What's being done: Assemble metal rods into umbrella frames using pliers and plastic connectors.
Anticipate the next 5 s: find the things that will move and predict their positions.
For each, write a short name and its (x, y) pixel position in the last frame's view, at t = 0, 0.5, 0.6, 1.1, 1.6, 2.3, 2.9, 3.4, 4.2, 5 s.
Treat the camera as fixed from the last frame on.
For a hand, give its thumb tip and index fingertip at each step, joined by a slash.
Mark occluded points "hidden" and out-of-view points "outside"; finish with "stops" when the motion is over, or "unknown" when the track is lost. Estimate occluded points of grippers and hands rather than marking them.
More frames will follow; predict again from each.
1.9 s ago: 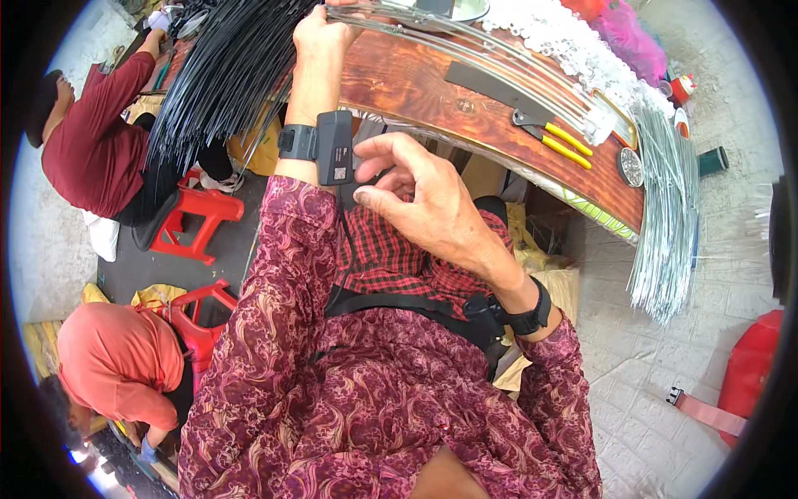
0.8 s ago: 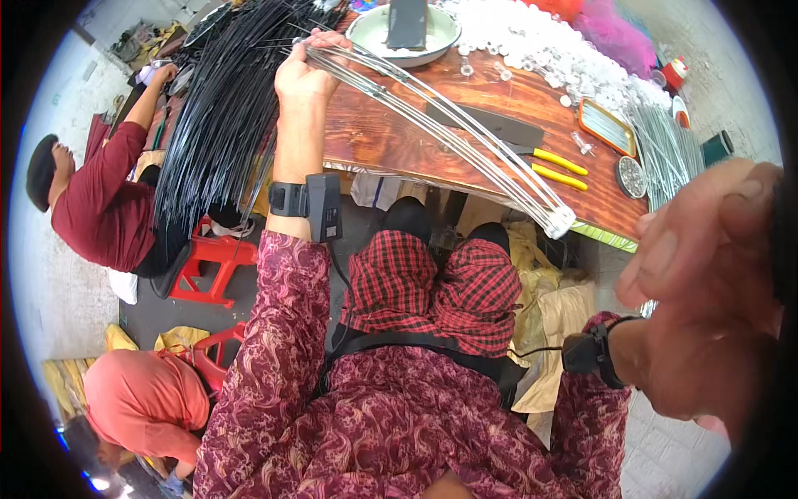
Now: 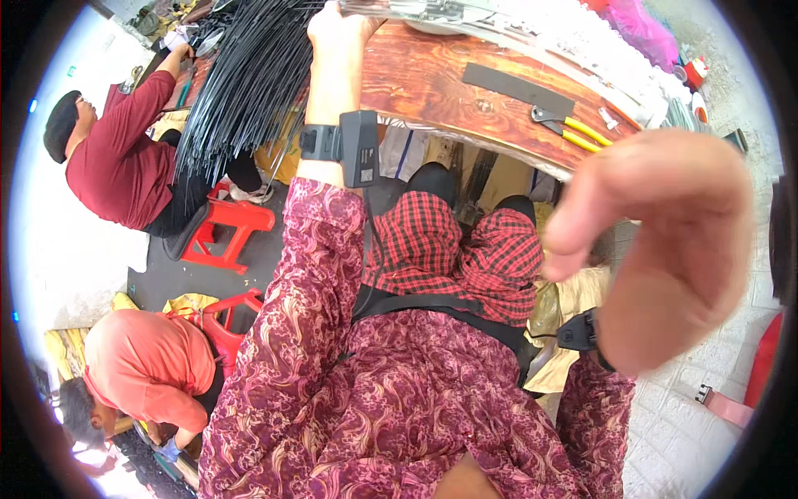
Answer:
silver metal umbrella rib frame: (511, 32) (395, 83) (389, 88) (400, 93) (411, 106) (435, 131) (385, 80) (403, 78) (436, 112) (488, 107)
left hand: outside (324, 22)/(323, 19) (324, 22)/(324, 19) (328, 16)/(333, 13) (326, 25)/(341, 17) (334, 37)/(353, 25) (329, 31)/(349, 16) (368, 44)/(393, 40) (343, 29)/(351, 30) (339, 52)/(349, 45)
right hand: (589, 321)/(628, 137) (747, 120)/(746, 125) (729, 105)/(728, 110) (716, 112)/(722, 114) (711, 111)/(711, 116) (608, 67)/(599, 71) (464, 87)/(458, 105) (456, 100)/(455, 110) (487, 127)/(481, 151) (361, 234)/(375, 198)

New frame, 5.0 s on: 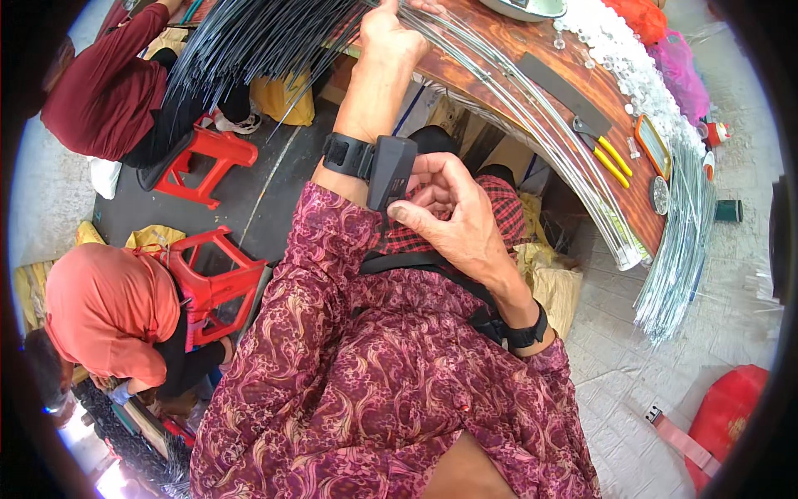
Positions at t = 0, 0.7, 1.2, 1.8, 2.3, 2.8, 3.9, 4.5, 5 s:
silver metal umbrella rib frame: (530, 102) (484, 96) (522, 111) (452, 145) (496, 125) (538, 158) (509, 141) (479, 142) (460, 108)
left hand: outside outside outside outside (479, 11)/(528, 19) (556, 71)/(574, 75) (527, 19)/(547, 25) (486, 36)/(514, 41) outside
right hand: (395, 213)/(411, 173) (365, 214)/(388, 160) (348, 246)/(372, 157) (604, 140)/(601, 136) (691, 108)/(692, 109) (677, 85)/(681, 90) (646, 75)/(648, 78) (645, 63)/(647, 68) (632, 44)/(634, 56)

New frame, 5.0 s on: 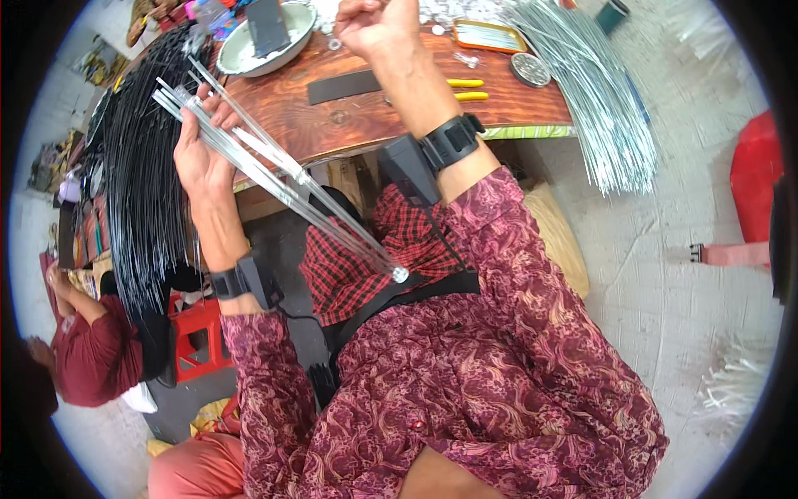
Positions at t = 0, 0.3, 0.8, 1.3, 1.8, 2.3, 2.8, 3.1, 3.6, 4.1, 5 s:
silver metal umbrella rib frame: (284, 181) (289, 184) (302, 187) (301, 181) (312, 176) (312, 175) (308, 175) (303, 186) stops
left hand: (187, 107)/(209, 84) (194, 124)/(210, 109) (207, 136)/(222, 125) (207, 133)/(221, 122) (213, 136)/(228, 125) (213, 136)/(229, 123) (214, 136)/(228, 125) (206, 139)/(222, 127) stops
right hand: outside (392, 16)/(396, 22) (405, 24)/(409, 31) (394, 22)/(403, 27) (392, 32)/(400, 36) (390, 33)/(397, 40) (391, 33)/(398, 41) (382, 34)/(389, 42) (382, 36)/(388, 43) (380, 37)/(386, 45) (382, 32)/(385, 36)

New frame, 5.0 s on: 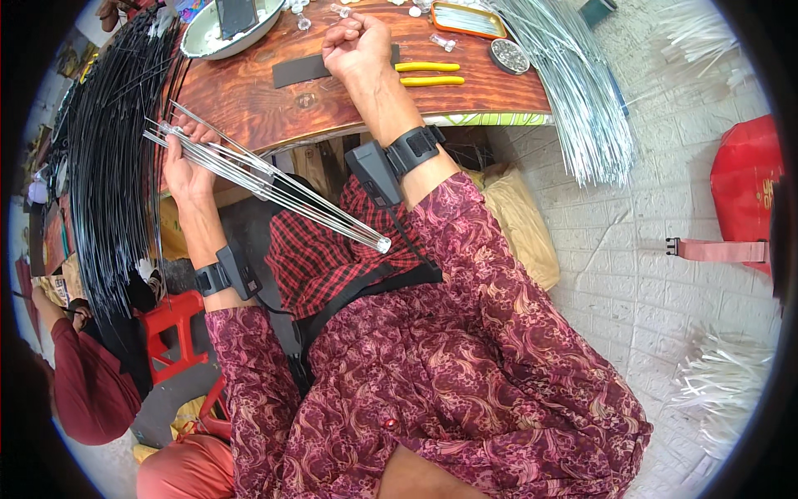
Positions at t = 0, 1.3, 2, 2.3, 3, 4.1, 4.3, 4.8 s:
silver metal umbrella rib frame: (264, 180) (263, 183) (258, 178) (262, 192) (277, 231) (267, 229) (260, 223) (282, 220)
left hand: (168, 131)/(184, 117) (180, 147)/(192, 130) (179, 142)/(193, 124) (177, 144)/(189, 122) (175, 185)/(197, 151) (152, 178)/(169, 156) (146, 166)/(166, 142) (190, 128)/(217, 104)
right hand: (354, 13)/(357, 17) outside (303, 69)/(297, 68) (331, 86)/(328, 87) (371, 32)/(380, 49) (356, 64)/(359, 67) (349, 62)/(350, 64) (314, 146)/(310, 143)

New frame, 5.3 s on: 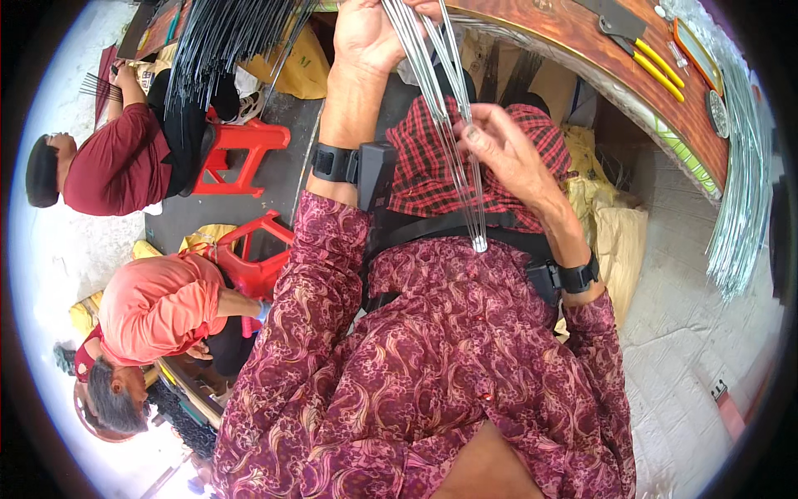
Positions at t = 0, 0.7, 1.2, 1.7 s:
silver metal umbrella rib frame: (446, 100) (462, 88) (449, 77) (456, 38)
right hand: (472, 129)/(464, 118) (452, 168)/(437, 166) (445, 155)/(433, 155) (463, 108)/(443, 109)

